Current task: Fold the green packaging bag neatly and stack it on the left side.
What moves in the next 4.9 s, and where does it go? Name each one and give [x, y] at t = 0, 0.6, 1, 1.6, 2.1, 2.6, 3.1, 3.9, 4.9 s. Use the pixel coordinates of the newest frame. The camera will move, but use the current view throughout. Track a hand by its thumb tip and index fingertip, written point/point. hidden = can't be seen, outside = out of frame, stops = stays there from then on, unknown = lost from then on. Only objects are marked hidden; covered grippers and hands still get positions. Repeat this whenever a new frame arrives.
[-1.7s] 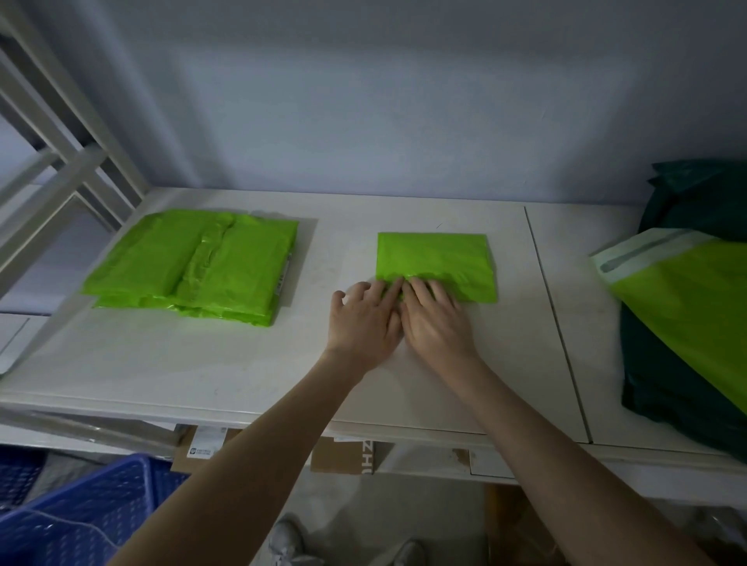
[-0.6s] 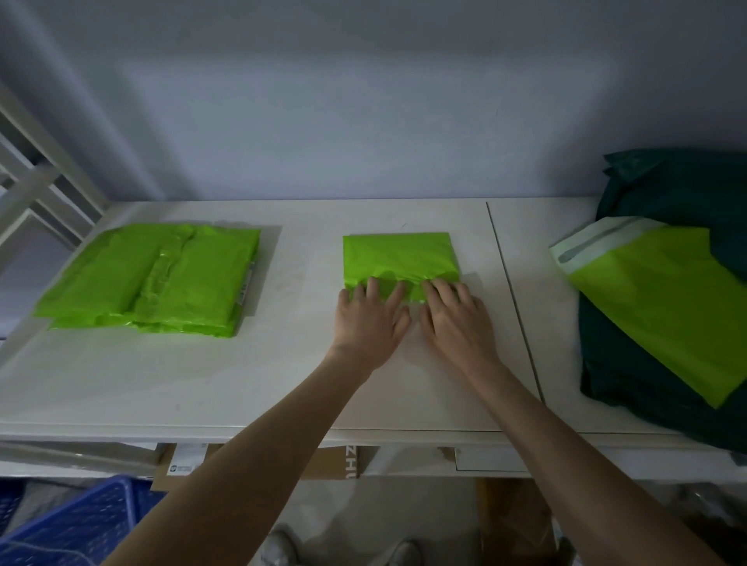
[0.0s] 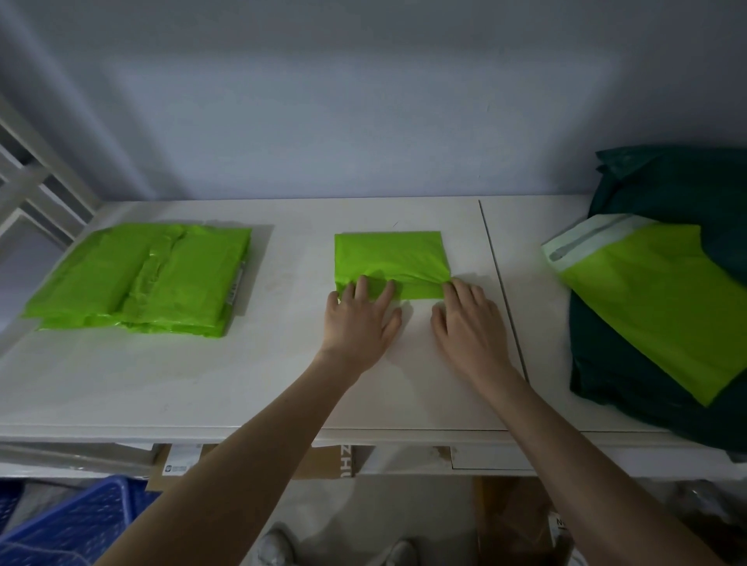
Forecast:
lime green mailer bag: [391, 264] [392, 306] [377, 298] [257, 249] [143, 266] [137, 274] [135, 273] [119, 273] [114, 268]
left hand: [397, 306]/[390, 275] [380, 311]/[364, 296] [343, 307]/[326, 267] [186, 244]/[193, 219] [56, 255]/[71, 229] [67, 266]/[95, 230] [80, 261]/[107, 233] [113, 262]/[118, 228] [227, 205]/[229, 159]
right hand: [440, 309]/[449, 303] [423, 287]/[444, 266] [405, 298]/[418, 257] [267, 254]/[274, 221] [131, 261]/[147, 241] [109, 271]/[123, 227] [76, 266]/[121, 238] [162, 268]/[182, 258] [272, 196]/[290, 161]

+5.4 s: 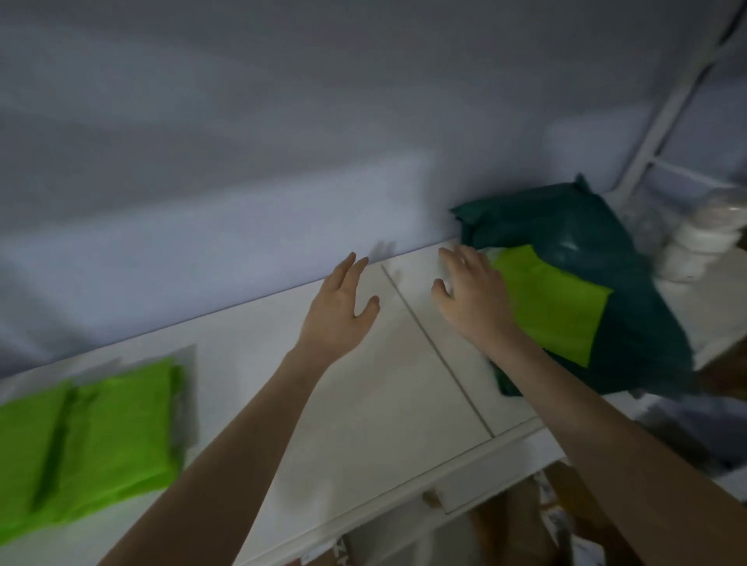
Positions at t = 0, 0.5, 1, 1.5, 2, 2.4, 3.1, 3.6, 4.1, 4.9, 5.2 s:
lime green mailer bag: [546, 301] [535, 291] [531, 295] [502, 304] [486, 307] [469, 320] [381, 304] [356, 327] [302, 396] [292, 386] [294, 391]
left hand: [375, 294]/[364, 254] [484, 308]/[465, 279] [522, 331]/[508, 298] [472, 313]/[438, 286] [448, 301]/[414, 285] [432, 305]/[426, 304] [343, 298]/[339, 294] [317, 316]/[314, 310] [260, 383]/[227, 366] [299, 405]/[294, 380] [300, 412]/[294, 377]
right hand: [442, 282]/[445, 254] [561, 305]/[575, 276] [560, 306]/[586, 275] [534, 305]/[552, 314] [500, 313]/[510, 305] [484, 315]/[492, 308] [449, 293]/[433, 316] [388, 288]/[379, 304] [327, 353]/[340, 343] [303, 403]/[311, 372] [307, 408]/[315, 383]

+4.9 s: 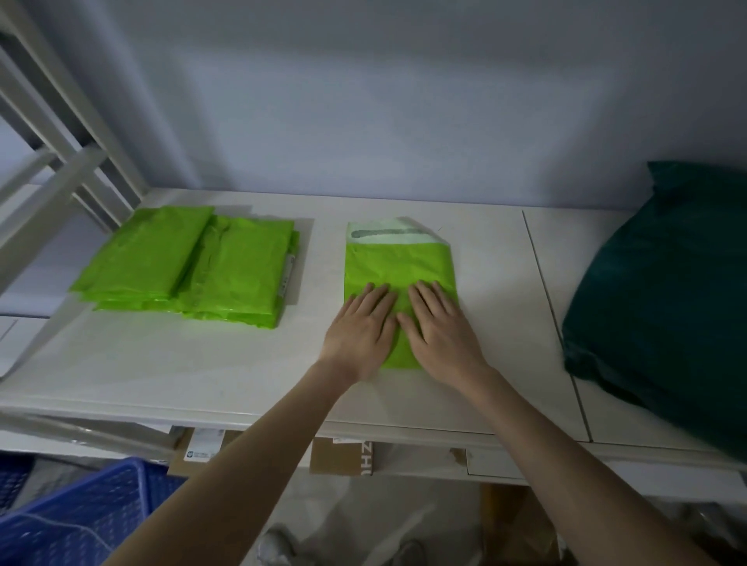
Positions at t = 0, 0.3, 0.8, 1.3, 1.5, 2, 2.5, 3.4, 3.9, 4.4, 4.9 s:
lime green mailer bag: [400, 292] [399, 296] [400, 317] [399, 320] [399, 320] [407, 314] [408, 310] [411, 305] [415, 291] [413, 309] [414, 291]
left hand: [395, 314]/[394, 289] [394, 320]/[396, 287] [392, 330]/[387, 307] [421, 308]/[411, 273] [421, 308]/[411, 272] [426, 300]/[413, 266] [387, 280]/[378, 256] [378, 295]/[374, 289] [383, 290]/[385, 267] [354, 282]/[374, 278] [361, 262]/[367, 246]
right hand: [400, 313]/[411, 289] [399, 320]/[410, 301] [407, 326]/[415, 300] [440, 282]/[458, 258] [435, 269]/[458, 248] [446, 257]/[449, 234] [419, 290]/[425, 262] [439, 306]/[470, 282] [449, 293]/[457, 280] [460, 278]/[458, 271] [473, 263]/[463, 256]

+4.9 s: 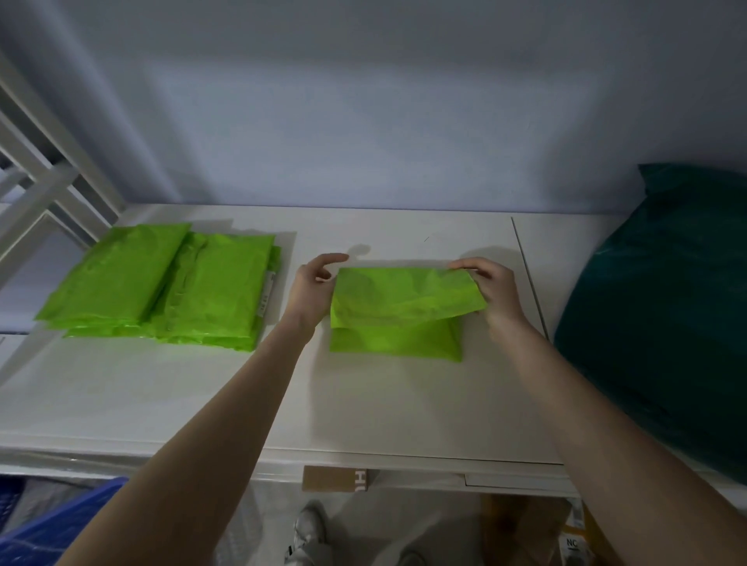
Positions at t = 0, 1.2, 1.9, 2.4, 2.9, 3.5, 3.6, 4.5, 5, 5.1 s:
left hand: [343, 278]/[349, 261] [350, 285]/[336, 279] [348, 283]/[348, 282] [347, 292]/[350, 286] [348, 306]/[347, 291] [361, 321]/[342, 287] [369, 314]/[354, 279] [391, 309]/[387, 281] [391, 307]/[378, 274] [390, 306]/[371, 271]
right hand: [460, 276]/[448, 270] [430, 314]/[453, 286] [435, 297]/[460, 276] [431, 304]/[458, 281] [428, 312]/[441, 296] [433, 320]/[446, 292] [442, 307]/[445, 277] [397, 309]/[403, 288] [400, 305]/[408, 273] [398, 306]/[407, 272]

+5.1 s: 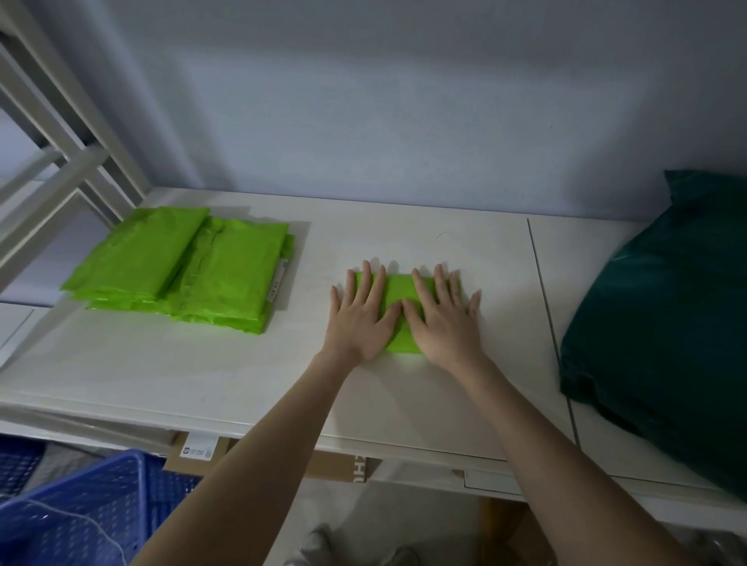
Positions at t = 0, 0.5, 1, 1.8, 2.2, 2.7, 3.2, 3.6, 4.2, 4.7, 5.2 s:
lime green mailer bag: [404, 312] [387, 309] [404, 311] [403, 311] [403, 311] [405, 310] [408, 309] [424, 324] [421, 315] [357, 266] [234, 252]
left hand: [397, 300]/[381, 264] [341, 293]/[352, 270] [344, 365]/[359, 325] [368, 364]/[382, 316] [381, 372]/[390, 318] [393, 372]/[395, 331] [394, 372]/[386, 339] [412, 342]/[391, 321] [397, 299]/[362, 287] [316, 254]/[316, 228] [190, 233]/[200, 216]
right hand: [405, 300]/[417, 267] [416, 300]/[419, 272] [360, 371]/[371, 343] [384, 366]/[395, 342] [407, 367]/[427, 345] [422, 361]/[438, 330] [427, 375]/[454, 357] [466, 333]/[490, 314] [443, 315]/[459, 290] [385, 267]/[390, 229] [249, 252]/[273, 223]

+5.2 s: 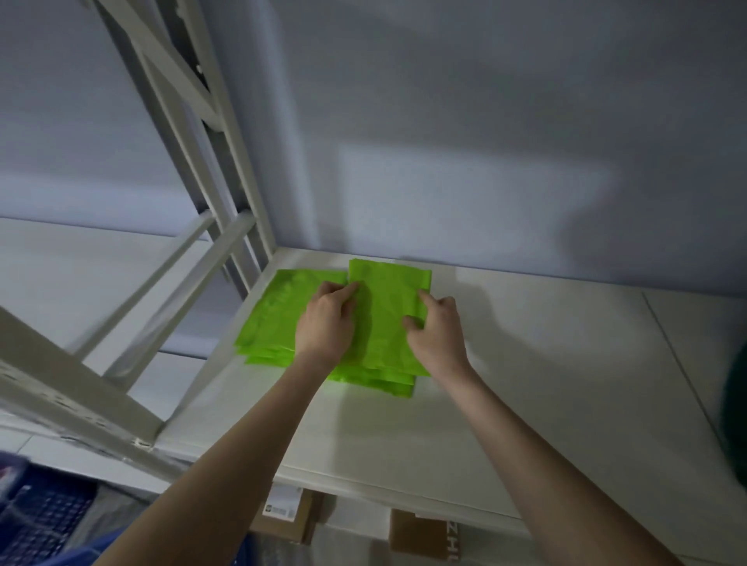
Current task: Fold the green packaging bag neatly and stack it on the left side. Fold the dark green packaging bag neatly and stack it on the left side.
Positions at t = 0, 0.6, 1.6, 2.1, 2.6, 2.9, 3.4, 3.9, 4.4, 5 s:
lime green mailer bag: [386, 316] [360, 320] [372, 324] stops
large dark green mailer bag: [736, 414] [736, 414] [736, 414] [736, 414] [736, 414] [736, 414] outside outside outside [560, 441]
left hand: [350, 298]/[354, 282] [334, 305]/[340, 288] [369, 287]/[367, 254] [538, 255]/[530, 228] outside outside outside outside [728, 283]/[699, 254] [480, 314]/[463, 319]
right hand: [404, 318]/[419, 291] [372, 317]/[388, 287] [389, 293]/[412, 260] [590, 268]/[611, 234] outside outside outside outside outside [645, 323]/[624, 342]

